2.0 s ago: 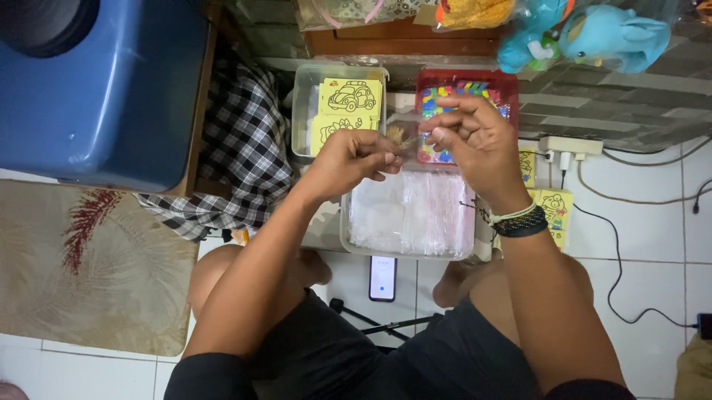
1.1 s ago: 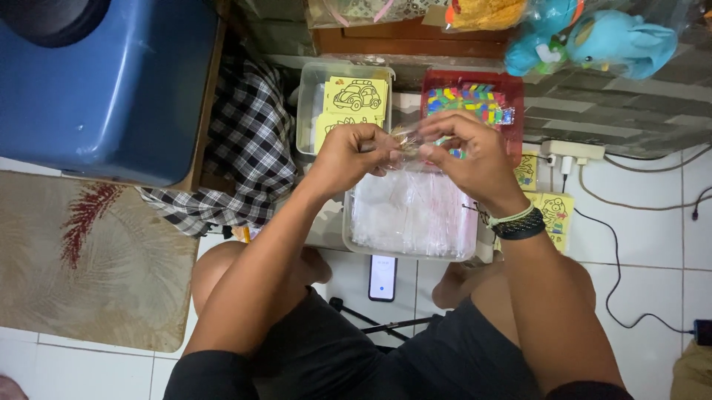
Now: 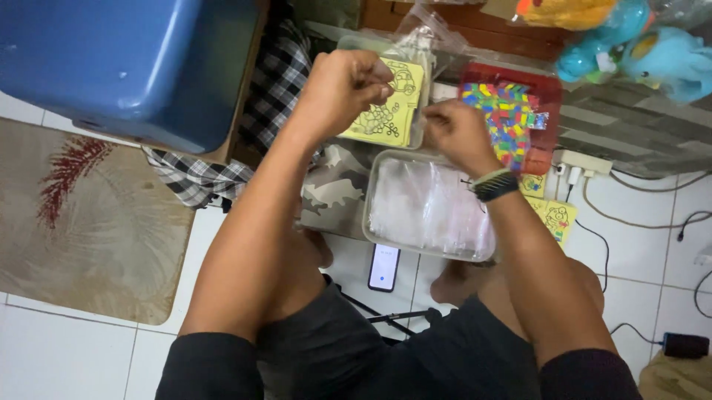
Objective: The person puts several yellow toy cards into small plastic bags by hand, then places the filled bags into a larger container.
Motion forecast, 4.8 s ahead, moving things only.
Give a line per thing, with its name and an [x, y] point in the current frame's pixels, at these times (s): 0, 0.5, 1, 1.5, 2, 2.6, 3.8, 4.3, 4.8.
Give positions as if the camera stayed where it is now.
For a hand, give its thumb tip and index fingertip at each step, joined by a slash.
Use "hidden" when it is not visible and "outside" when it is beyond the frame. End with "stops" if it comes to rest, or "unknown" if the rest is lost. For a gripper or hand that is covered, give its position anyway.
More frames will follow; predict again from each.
clear plastic bag with a thin stick: [421, 47] [402, 41] [400, 34] [450, 84] [457, 135] [443, 150] [451, 135] [455, 140] [458, 133]
yellow flower card: [378, 120] [375, 120] [416, 111] [564, 64] [528, 99] [514, 112] [477, 126] [460, 142] [454, 139]
left hand: [386, 95]/[388, 82] [366, 87]/[369, 73] [374, 80]/[374, 71] [415, 116]/[417, 107] [426, 141]/[434, 132] [423, 153]/[433, 146] [435, 143]/[434, 140] [436, 146]/[436, 142] [439, 140]/[441, 134]
right hand: [428, 124]/[424, 112] [386, 132]/[395, 98] [443, 113]/[447, 100] [596, 87]/[592, 87] [556, 99]/[565, 116] [547, 102]/[543, 103] [510, 109]/[518, 108] [482, 122]/[489, 123] [491, 119]/[487, 116]

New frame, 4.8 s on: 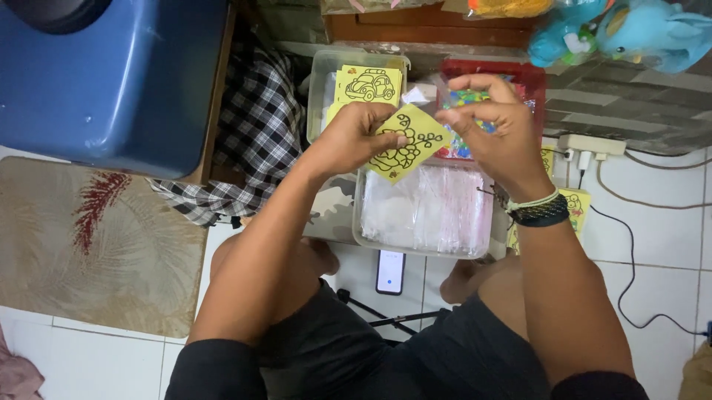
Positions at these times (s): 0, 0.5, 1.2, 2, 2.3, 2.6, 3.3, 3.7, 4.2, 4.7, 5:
clear plastic bag with a thin stick: [416, 136] [419, 121] [432, 88] [403, 82] [400, 83] [397, 81] [414, 88] [443, 114] [437, 123] [439, 121] [442, 108]
yellow flower card: [405, 142] [403, 142] [415, 120] [389, 111] [388, 111] [387, 110] [400, 114] [421, 134] [418, 140] [421, 138] [422, 132]
strip of colored paint packets: hidden hidden hidden hidden hidden hidden [529, 74] [500, 77] [466, 107] [449, 112] [420, 140]
left hand: [401, 145]/[403, 138] [403, 142]/[407, 133] [401, 136]/[405, 133] [375, 119]/[383, 114] [373, 120]/[381, 113] [371, 119]/[379, 109] [384, 124]/[386, 119] [403, 141]/[398, 143] [404, 147]/[406, 146] [408, 147]/[417, 138] [410, 139]/[417, 133]
right hand: [441, 119]/[439, 116] [437, 122]/[442, 116] [443, 116]/[452, 116] [458, 146]/[469, 111] [469, 135]/[467, 133] [468, 153]/[480, 127] [543, 81]/[554, 73] [515, 87]/[531, 78] [478, 108]/[487, 97] [461, 110]/[462, 108] [486, 100]/[509, 62]

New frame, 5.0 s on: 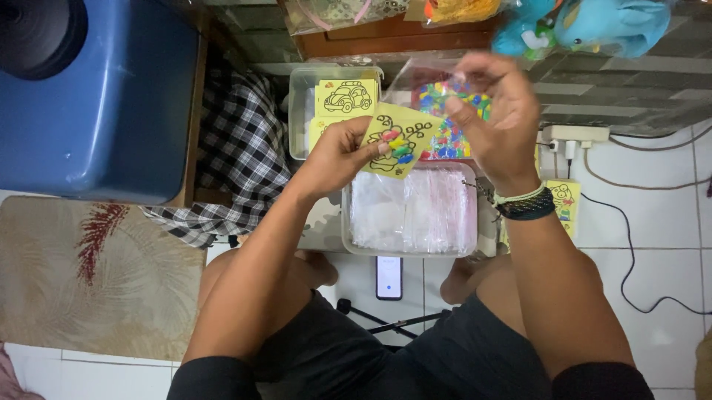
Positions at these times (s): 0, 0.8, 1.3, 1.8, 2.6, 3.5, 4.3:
clear plastic bag with a thin stick: [412, 117] [413, 106] [379, 94] [382, 92] [392, 133] [404, 131] [388, 127]
yellow flower card: [398, 140] [403, 135] [384, 122] [385, 116] [392, 142] [404, 139] [387, 131]
strip of colored paint packets: [397, 148] [409, 142] [392, 151] [391, 143] [395, 161] [402, 159] [382, 151]
left hand: [387, 147]/[394, 141] [394, 141]/[400, 122] [374, 115]/[373, 101] [368, 118]/[368, 103] [385, 113]/[388, 112] [386, 117]/[353, 46] [378, 113]/[380, 89]
right hand: [449, 105]/[465, 69] [438, 101]/[436, 100] [416, 138]/[419, 128] [420, 128]/[424, 120] [424, 116]/[429, 109] [445, 100]/[435, 103] [417, 116]/[420, 92]

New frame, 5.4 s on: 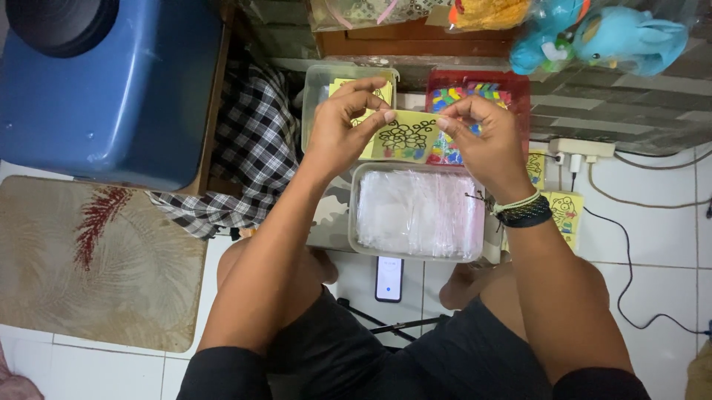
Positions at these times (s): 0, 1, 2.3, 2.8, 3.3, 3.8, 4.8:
clear plastic bag with a thin stick: [405, 134] [440, 132] hidden [531, 241] [524, 246] [583, 218] hidden
yellow flower card: [405, 137] [440, 132] hidden [531, 241] [524, 246] [583, 218] hidden
strip of colored paint packets: [404, 153] [442, 161] hidden [534, 254] [527, 258] [582, 229] hidden
clear plastic bag with a thin stick: hidden hidden hidden hidden [388, 202] [432, 170] [421, 113]
left hand: [394, 115]/[390, 112] [419, 125]/[409, 124] [388, 208]/[398, 185] [388, 203]/[394, 185] [390, 203]/[392, 186] [416, 183]/[423, 175] [396, 134]/[397, 113]
right hand: [434, 124]/[438, 121] [475, 126]/[479, 121] unknown

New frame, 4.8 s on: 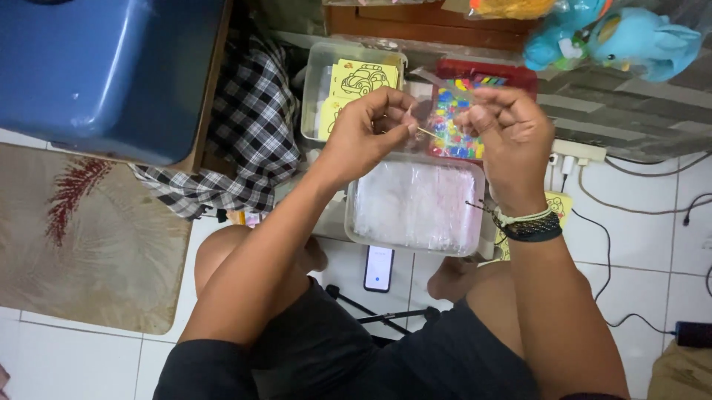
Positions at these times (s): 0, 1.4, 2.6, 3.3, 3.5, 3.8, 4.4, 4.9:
clear plastic bag with a thin stick: [439, 111] [381, 46] [354, 34] [353, 32] [353, 29] [358, 41] [422, 117] [415, 135]
yellow fish card: [333, 117] [333, 117] [333, 117] [333, 117] [361, 123] [395, 93] [503, 78] [467, 101]
left hand: [411, 130]/[414, 109] [351, 78]/[346, 45] [332, 71]/[318, 35] [332, 68]/[317, 32] [330, 64]/[315, 29] [334, 65]/[322, 29] [387, 122]/[393, 93] [392, 132]/[398, 105]
right hand: [472, 108]/[476, 95] [426, 109]/[425, 97] [376, 138]/[387, 106] [377, 128]/[375, 111] [374, 127]/[378, 109] [429, 107]/[431, 98] [543, 83]/[559, 91] [503, 97]/[517, 105]

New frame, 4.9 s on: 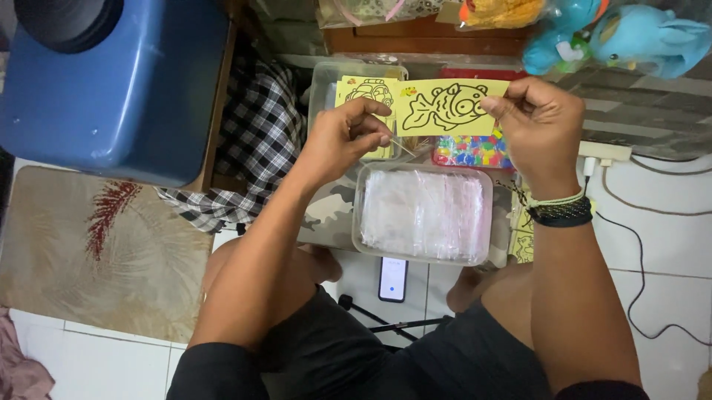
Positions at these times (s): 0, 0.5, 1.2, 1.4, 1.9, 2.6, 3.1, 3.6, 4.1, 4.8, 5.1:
clear plastic bag with a thin stick: [405, 142] [394, 146] [402, 144] [399, 143] [392, 149] [398, 146] [398, 146] [401, 136] [401, 133] [417, 115] [404, 112]
yellow fish card: [451, 108] [438, 119] [410, 140] [403, 142] [382, 162] [380, 162] [379, 157] [380, 154] [383, 159] [392, 139] [384, 134]
left hand: [383, 140]/[387, 115] [382, 141]/[383, 120] [395, 151]/[397, 125] [397, 149]/[399, 122] [397, 147]/[399, 119] [395, 147]/[391, 114] [388, 143]/[391, 112] [390, 140]/[393, 110] [394, 139]/[396, 112] [382, 136]/[381, 130] [372, 131]/[368, 121]
right hand: [487, 102]/[501, 109] [476, 109]/[481, 110] [429, 125]/[439, 118] [432, 115]/[430, 115] [413, 148]/[408, 140] [448, 114]/[452, 87] [450, 122]/[446, 116] [421, 142]/[429, 121] [416, 145]/[415, 136] [481, 103]/[478, 100] [499, 134]/[493, 128]

